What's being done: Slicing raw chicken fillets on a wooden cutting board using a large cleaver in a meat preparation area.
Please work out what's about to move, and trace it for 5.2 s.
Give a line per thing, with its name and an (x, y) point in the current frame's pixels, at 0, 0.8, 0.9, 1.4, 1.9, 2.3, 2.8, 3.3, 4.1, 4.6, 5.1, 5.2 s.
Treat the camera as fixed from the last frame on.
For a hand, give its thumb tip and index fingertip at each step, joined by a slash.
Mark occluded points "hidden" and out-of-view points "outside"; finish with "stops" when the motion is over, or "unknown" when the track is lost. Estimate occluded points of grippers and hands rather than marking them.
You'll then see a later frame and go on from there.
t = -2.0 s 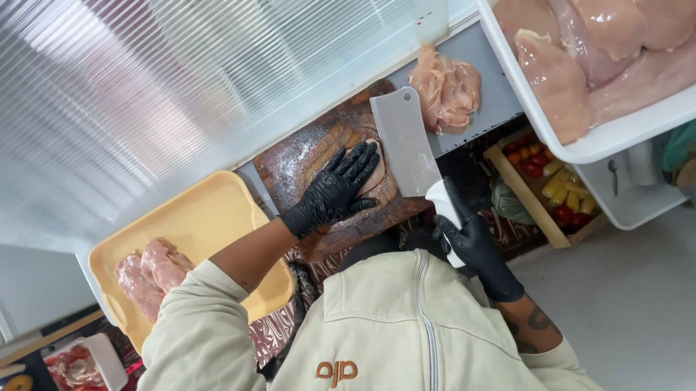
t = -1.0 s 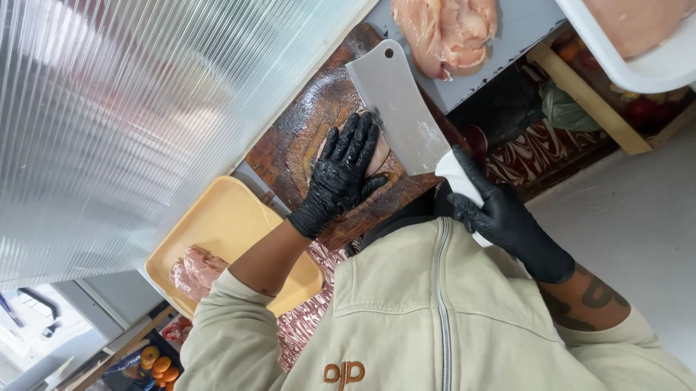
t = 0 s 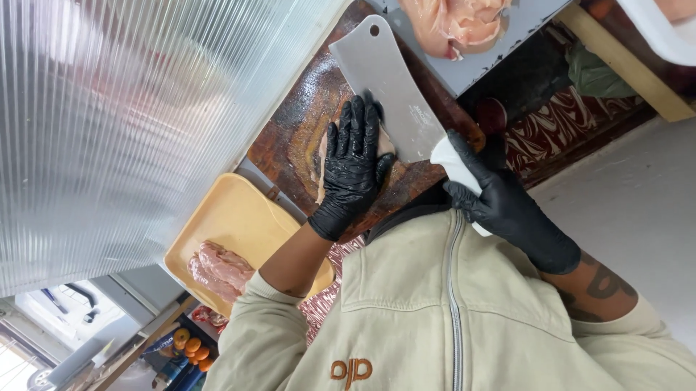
large cleaver with white handle: (396, 104) (470, 200) (475, 201) (542, 176) (440, 150) (394, 144) (394, 137) (404, 138) (430, 195) (547, 189) (512, 167) (476, 170)
raw chicken fillet: (364, 147) (379, 147) (379, 145) (362, 174) (362, 190) (354, 182) (359, 188) (369, 148) (371, 145) (361, 171) (373, 138) (364, 137)
left hand: (395, 154)/(377, 111) (393, 147)/(360, 100) (390, 147)/(360, 98) (373, 150)/(389, 129) (291, 209)/(377, 158) (357, 160)/(366, 159) (385, 163)/(385, 161) (389, 155)/(358, 117) (393, 155)/(352, 111) (350, 177)/(333, 135) (359, 122)/(346, 111) (337, 125)/(335, 119)
right hand: (445, 200)/(448, 146) (531, 267)/(519, 207) (551, 273)/(535, 219) (597, 291)/(621, 226) (478, 244)/(493, 189) (435, 228)/(445, 181) (428, 222)/(437, 178) (434, 216)/(442, 174) (478, 262)/(474, 204) (626, 291)/(628, 220) (569, 275)/(584, 197) (526, 260)/(529, 207)

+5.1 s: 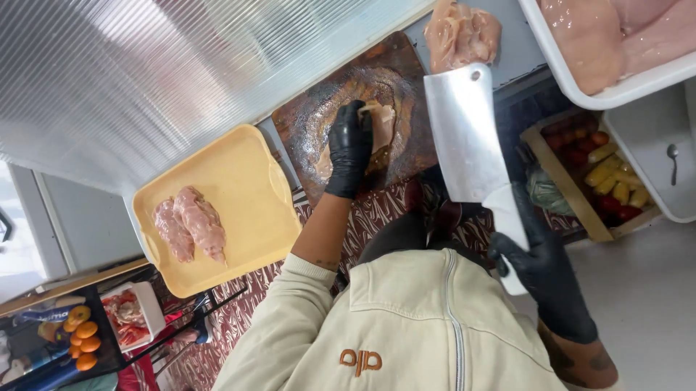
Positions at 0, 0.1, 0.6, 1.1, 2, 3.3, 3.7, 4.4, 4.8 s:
large cleaver with white handle: (471, 150) (446, 148) (376, 133) (381, 143) (389, 189) (407, 158) (369, 142) (374, 159) (375, 169)
raw chicken fillet: (375, 130) (367, 131) (346, 135) (363, 124) (367, 126) (344, 139) (336, 132) (366, 126) (369, 132)
left hand: (369, 113)/(363, 102) (351, 112)/(350, 109) (335, 117)/(333, 115) (373, 141)/(354, 105) (377, 139)/(354, 99) (329, 124)/(336, 117) (327, 130)/(339, 124) (361, 131)/(359, 98) (369, 149)/(356, 113)
right hand: (494, 242)/(513, 184) (466, 229)/(476, 188) (397, 199)/(407, 164) (386, 194)/(401, 169) (415, 236)/(421, 197) (434, 230)/(440, 190) (387, 204)/(398, 172) (381, 211)/(399, 176) (386, 220)/(401, 180)

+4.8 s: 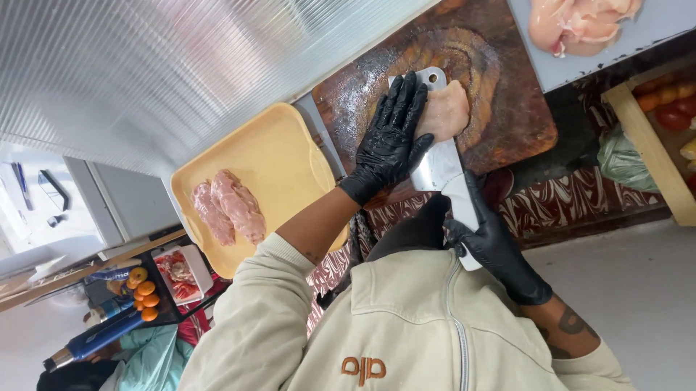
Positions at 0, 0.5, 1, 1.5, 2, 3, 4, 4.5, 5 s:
large cleaver with white handle: (437, 157) (441, 182) (471, 214) (625, 223) (586, 225) (420, 159) (425, 192) (472, 232) outside
raw chicken fillet: (435, 113) (439, 117) (442, 121) (434, 125) (424, 120) (425, 122) (436, 137) (439, 137) (414, 141)
left hand: (433, 135)/(419, 88) (441, 134)/(428, 85) (439, 136)/(427, 81) (441, 152)/(438, 115) (401, 106)/(403, 100) (426, 141)/(401, 104) (435, 151)/(438, 105) (433, 144)/(427, 86) (470, 168)/(457, 134)
right hand: (449, 221)/(470, 172) (471, 241)/(478, 187) (533, 285)/(526, 220) outside (680, 342)/(672, 257) (433, 219)/(445, 176) (453, 242)/(455, 196) (554, 293)/(537, 234) outside

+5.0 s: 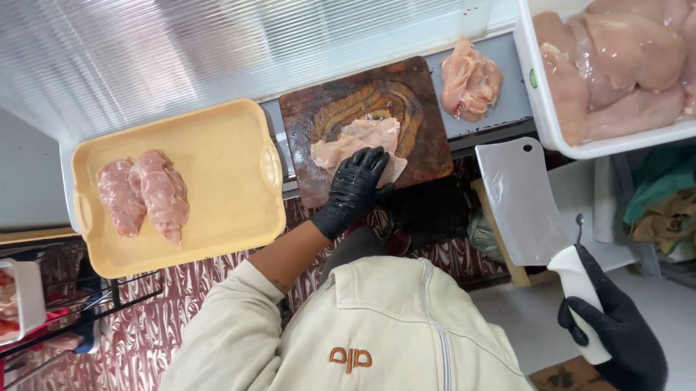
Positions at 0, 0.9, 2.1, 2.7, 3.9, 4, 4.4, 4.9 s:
large cleaver with white handle: (525, 215) (471, 180) (334, 202) (361, 230) (360, 234) (354, 234) (335, 213) (359, 178)
thin raw chicken slice: hidden (281, 139) (251, 136) (259, 136) (241, 130) (231, 131) (215, 122) (179, 145)
left hand: (394, 179)/(389, 152) (245, 128)/(249, 122) (206, 121)/(217, 118) (215, 117)/(225, 117) (188, 106)/(197, 106) (182, 108)/(191, 105) (163, 97)/(172, 98) (116, 111)/(120, 115)
right hand: (569, 301)/(573, 246) (516, 257)/(515, 204) (371, 268)/(368, 227) (407, 307)/(390, 257) (407, 312)/(391, 262) (402, 309)/(383, 260) (367, 285)/(364, 246) (372, 272)/(384, 236)

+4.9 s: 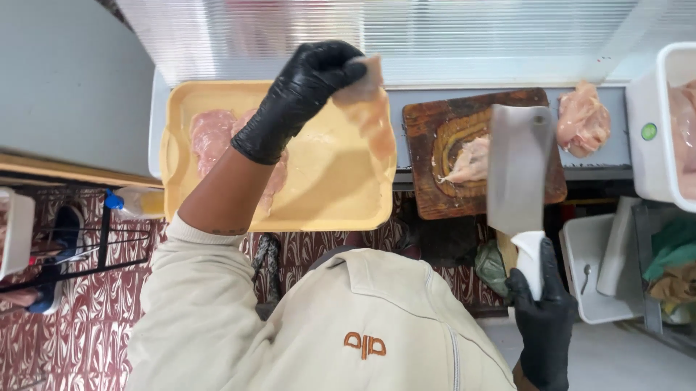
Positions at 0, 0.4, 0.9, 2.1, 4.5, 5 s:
large cleaver with white handle: (519, 182) (558, 166) (523, 173) outside hidden hidden
raw chicken fillet: (473, 160) (473, 160) (473, 160) (469, 171) (328, 156) (328, 156)
thin raw chicken slice: (368, 109) (237, 203) (278, 160) (474, 138) stops
wooden cutting board: (482, 152) (482, 152) (482, 152) (482, 152) (503, 158) (475, 153)
left hand: (358, 58)/(357, 63) (334, 174)/(327, 178) (322, 117)/(318, 120) (503, 163)/(517, 159) (463, 160)/(469, 134) (482, 201)/(501, 178)
right hand: (511, 275)/(539, 242) (541, 259)/(580, 231) (520, 265)/(553, 233) (694, 286)/outside unknown

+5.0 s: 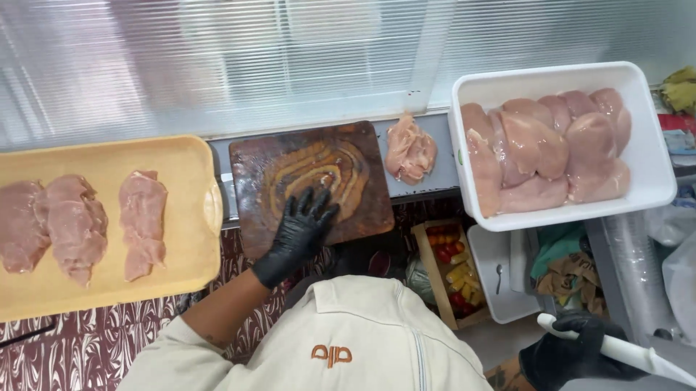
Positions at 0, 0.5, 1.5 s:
wooden cutting board: (311, 187) (319, 183) outside
left hand: (326, 233)/(339, 209) (381, 222)/(392, 164) outside

